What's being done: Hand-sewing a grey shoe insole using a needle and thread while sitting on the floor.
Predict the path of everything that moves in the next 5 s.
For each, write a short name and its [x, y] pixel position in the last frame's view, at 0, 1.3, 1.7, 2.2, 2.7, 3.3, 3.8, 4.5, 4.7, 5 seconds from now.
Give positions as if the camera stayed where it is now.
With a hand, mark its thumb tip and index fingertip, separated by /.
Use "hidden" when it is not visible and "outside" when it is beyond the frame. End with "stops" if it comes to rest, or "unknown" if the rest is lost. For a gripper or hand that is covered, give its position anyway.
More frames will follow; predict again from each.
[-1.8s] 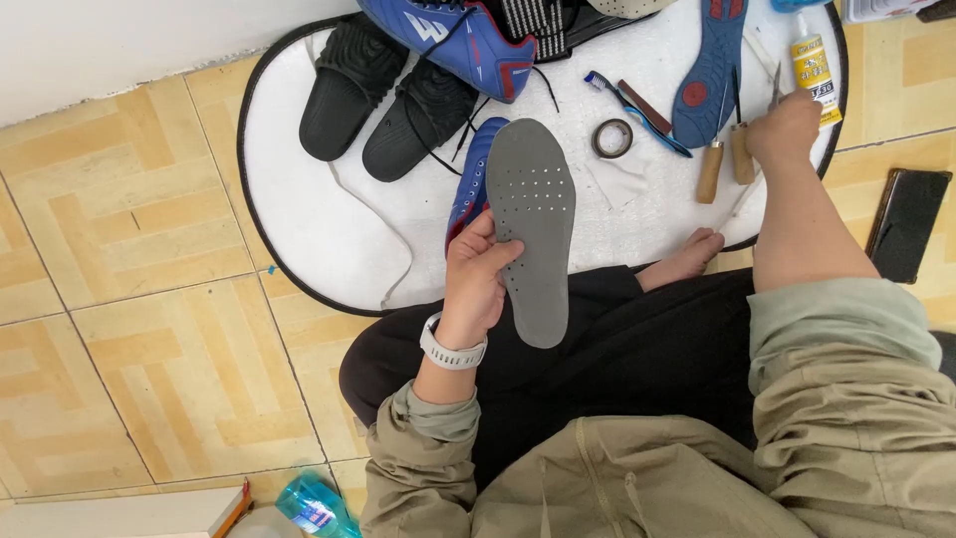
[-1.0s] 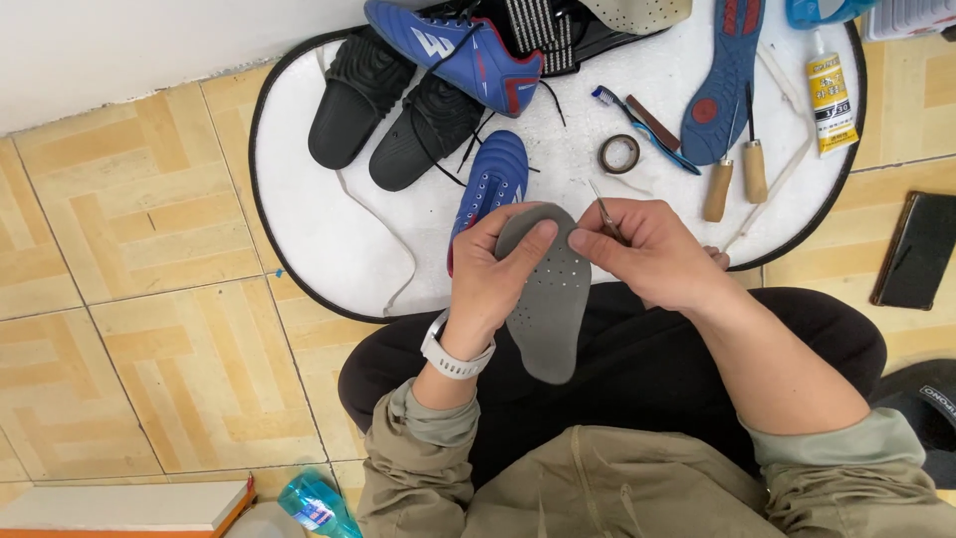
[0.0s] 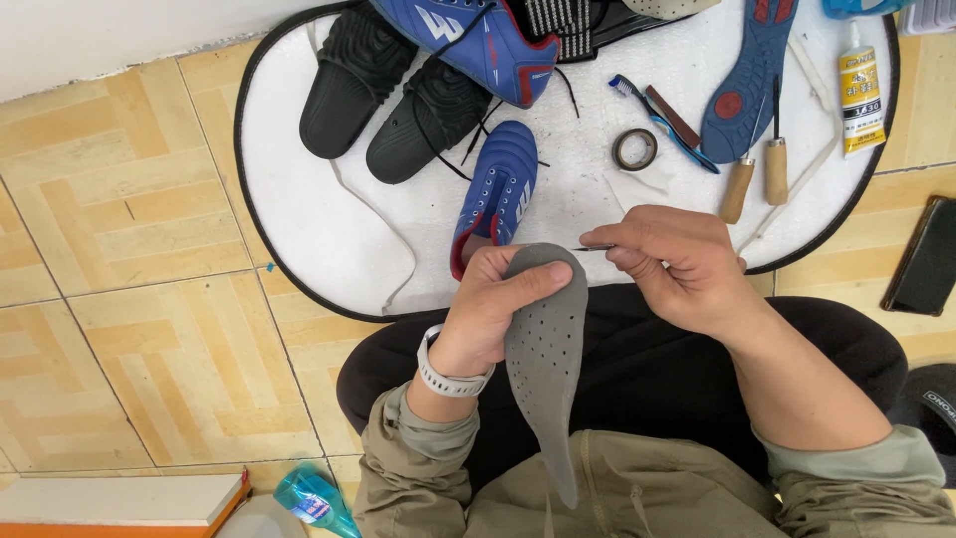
grey perforated insole: [545, 359] [545, 377] [549, 386] [548, 393] [563, 384] [508, 270] [419, 295] [425, 287] [428, 285] [429, 280]
small thin metal tool: [595, 248] [587, 264] [603, 263] [594, 273] [633, 271] [681, 221] [598, 261] [575, 265] stops
left hand: [563, 266]/[571, 269] [574, 294]/[577, 297] [579, 308]/[581, 308] [590, 320]/[587, 323] [587, 304]/[587, 312] [607, 274]/[619, 304] [543, 252]/[563, 256] [544, 267]/[542, 249] stops
right hand: [607, 238]/[580, 240] [597, 246]/[578, 245] [613, 248]/[592, 249] [604, 256]/[584, 263] [606, 310]/[583, 276] [642, 190]/[637, 202] [615, 256]/[579, 239] [590, 257]/[566, 245] stops

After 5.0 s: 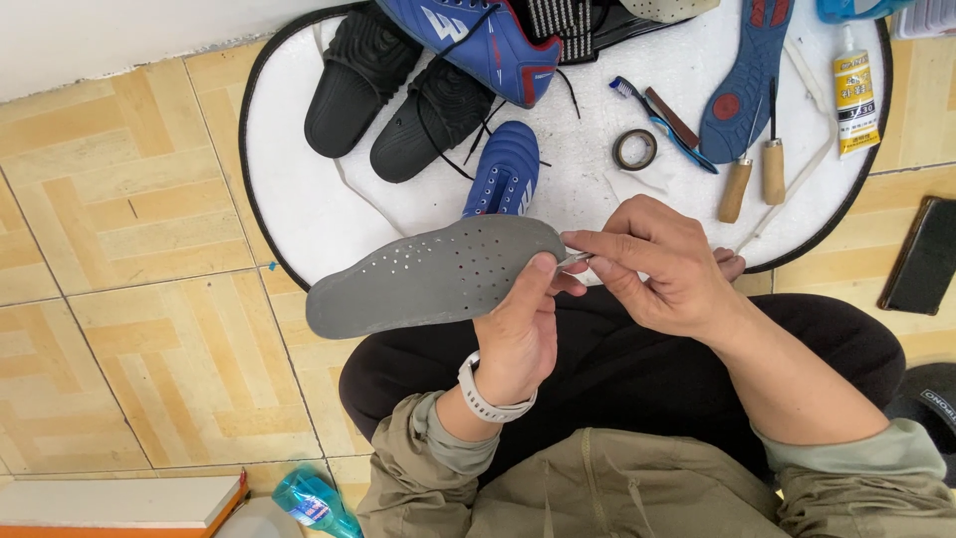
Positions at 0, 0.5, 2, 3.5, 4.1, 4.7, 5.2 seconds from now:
grey perforated insole: [435, 275] [451, 264] [457, 267] [454, 277] stops
small thin metal tool: [578, 259] [573, 252] [586, 252] [604, 239] [602, 250] stops
left hand: [545, 260]/[543, 246] [538, 255]/[547, 249] [554, 267]/[564, 267] [569, 272]/[575, 269] stops
right hand: [597, 251]/[569, 239] [595, 247]/[571, 229] [609, 245]/[576, 233] [627, 227]/[596, 224] [622, 235]/[591, 238] [622, 230]/[592, 233] [624, 237]/[594, 243]

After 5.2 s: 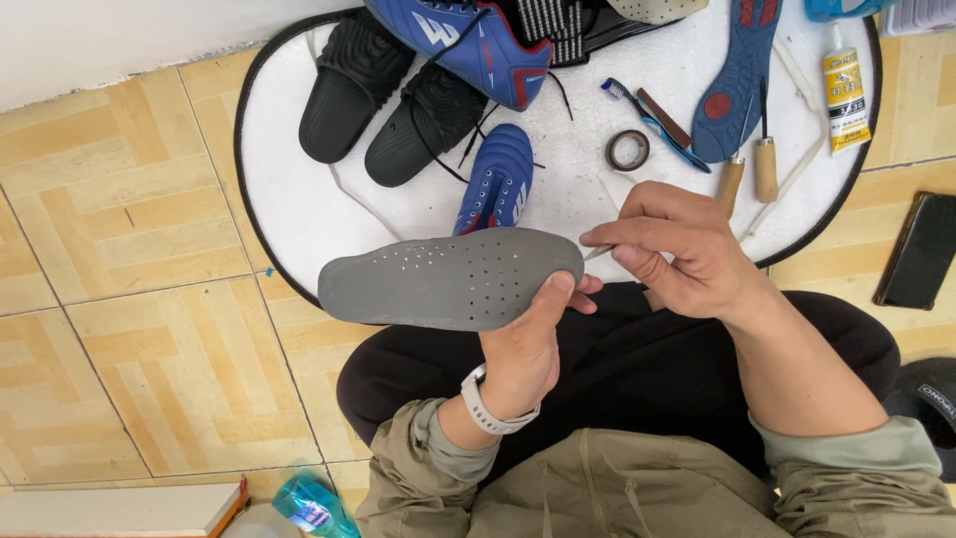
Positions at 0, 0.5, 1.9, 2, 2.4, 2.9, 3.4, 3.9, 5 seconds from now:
grey perforated insole: [448, 279] [451, 280] [433, 315] [438, 311] [432, 293] [442, 274] [447, 259] [473, 247] [456, 258]
small thin metal tool: [599, 251] [598, 253] [622, 241] [630, 248] [630, 250] [630, 204] [576, 254] [579, 252] [588, 253]
left hand: [567, 275]/[574, 273] [569, 278]/[576, 276] [571, 267]/[577, 269] [576, 267]/[582, 268] [569, 259]/[579, 265] [569, 259]/[580, 273] [542, 253]/[557, 268] [546, 260]/[560, 289] [553, 269]/[569, 290]
right hand: [616, 236]/[586, 242] [614, 238]/[585, 245] [616, 245]/[587, 235] [593, 248]/[584, 254] [586, 248]/[582, 250] [606, 195]/[612, 218] [593, 238]/[584, 252] [595, 234]/[586, 248] [607, 232]/[601, 250]

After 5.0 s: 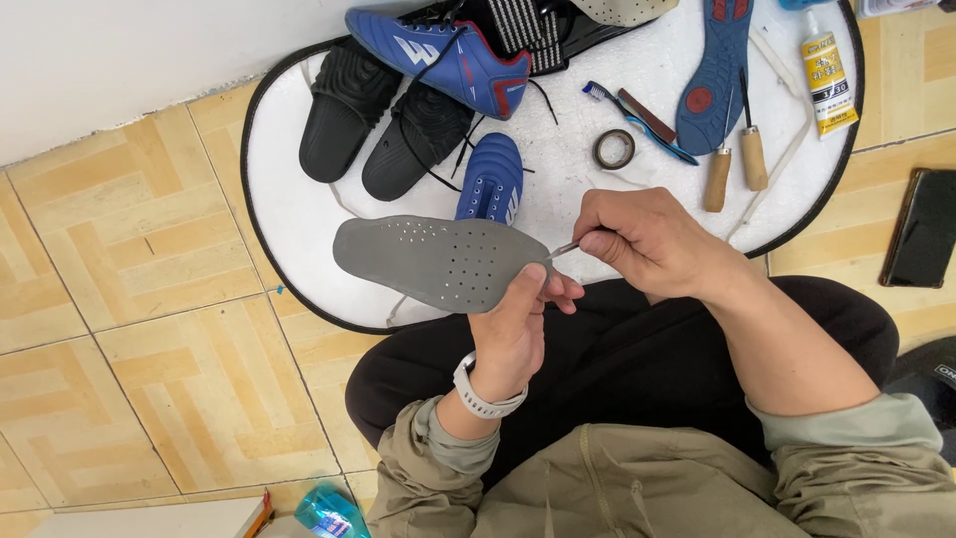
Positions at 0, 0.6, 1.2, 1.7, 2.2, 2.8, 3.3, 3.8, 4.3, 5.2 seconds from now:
grey perforated insole: [442, 262] [452, 256] [480, 243] [478, 218] [460, 180] [462, 183] [449, 190] [404, 238] [398, 235] [427, 245]
small thin metal tool: [566, 248] [574, 241] [581, 241] [583, 249] [586, 257] [569, 260] [574, 255] [569, 238] [569, 235] [573, 243]
left hand: [535, 266]/[552, 285] [549, 274]/[563, 298] [573, 284]/[586, 315] [589, 285]/[591, 314] [543, 258]/[561, 274] [538, 259]/[551, 274] [539, 254]/[554, 269] [517, 240]/[529, 228] [527, 248]/[527, 244] [533, 251]/[545, 264]
right hand: [581, 227]/[579, 245] [588, 219]/[582, 238] [594, 220]/[588, 240] [608, 276]/[581, 253] [609, 238]/[598, 246] [581, 251]/[594, 256] [588, 240]/[601, 251] [586, 228]/[594, 231] [584, 228]/[592, 231] [586, 229]/[588, 241]

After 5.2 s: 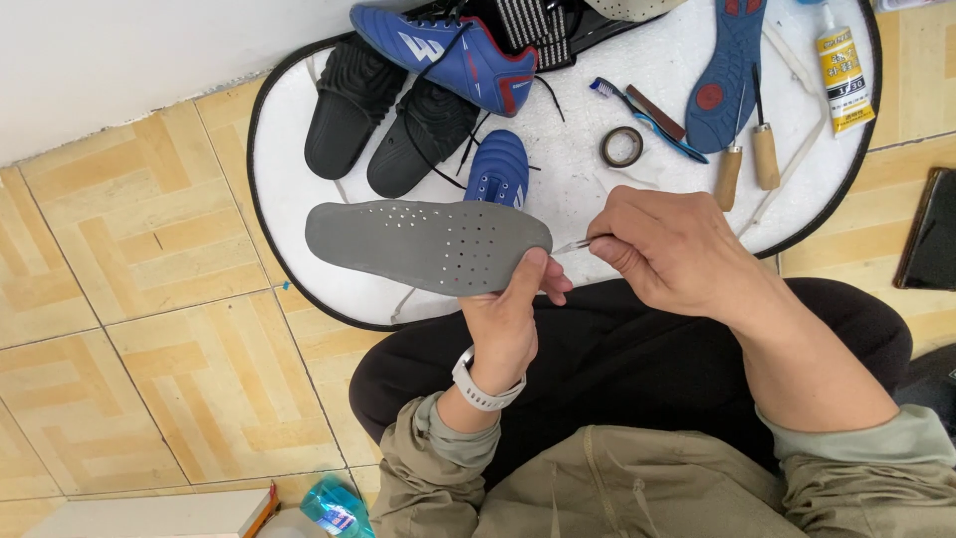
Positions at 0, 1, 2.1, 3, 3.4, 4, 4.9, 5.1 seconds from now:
grey perforated insole: [430, 244] [437, 237] [477, 222] [474, 222] [462, 221] [445, 220] stops
small thin metal tool: [577, 244] [584, 226] [593, 263] [587, 246] [593, 250] [596, 238] [601, 235] [609, 254]
left hand: [537, 250]/[549, 264] [546, 264]/[556, 282] [564, 278]/[572, 287] [564, 280]/[579, 276] [562, 278]/[576, 283] [565, 274]/[575, 304] [571, 284]/[581, 318] [568, 282]/[579, 315]
right hand: [590, 230]/[593, 242] [601, 216]/[600, 228] [603, 244]/[602, 268] [599, 228]/[603, 245] [606, 232]/[606, 253] [608, 223]/[618, 236] [612, 219]/[621, 241] [619, 235]/[627, 256]

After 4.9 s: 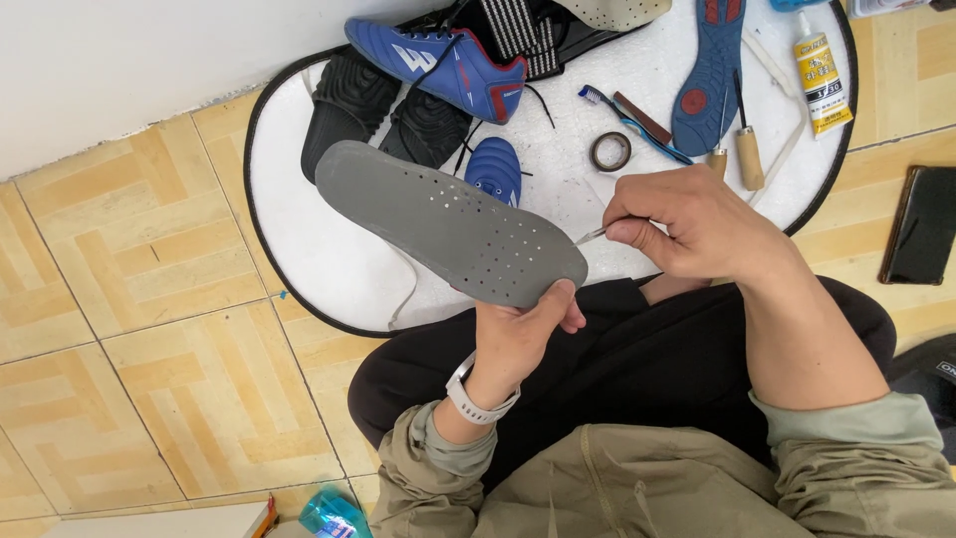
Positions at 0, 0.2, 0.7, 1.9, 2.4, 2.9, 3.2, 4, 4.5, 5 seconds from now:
grey perforated insole: [450, 224] [447, 221] [461, 217] [493, 212] [471, 198] [463, 197] [461, 198] [488, 199] [542, 207] [558, 204]
small thin metal tool: [593, 235] [601, 253] [607, 247] [619, 232] [581, 259] [573, 279] [566, 269] [585, 243] [603, 205] [653, 212]
left hand: [565, 284]/[576, 316] [563, 282]/[574, 314] [574, 286]/[578, 316] [581, 299]/[590, 321] [553, 272]/[564, 275] [539, 271]/[552, 276] [539, 267]/[550, 273] [577, 288]/[572, 299] [625, 328]/[612, 334] [629, 319]/[617, 326]
right hand: [602, 219]/[612, 240] [610, 235]/[618, 255] [621, 236]/[628, 244] [588, 239]/[599, 255] [599, 238]/[586, 254] [582, 263]/[587, 280] [583, 251]/[587, 266] [599, 222]/[599, 241] [622, 183]/[615, 209] [610, 238]/[609, 230]

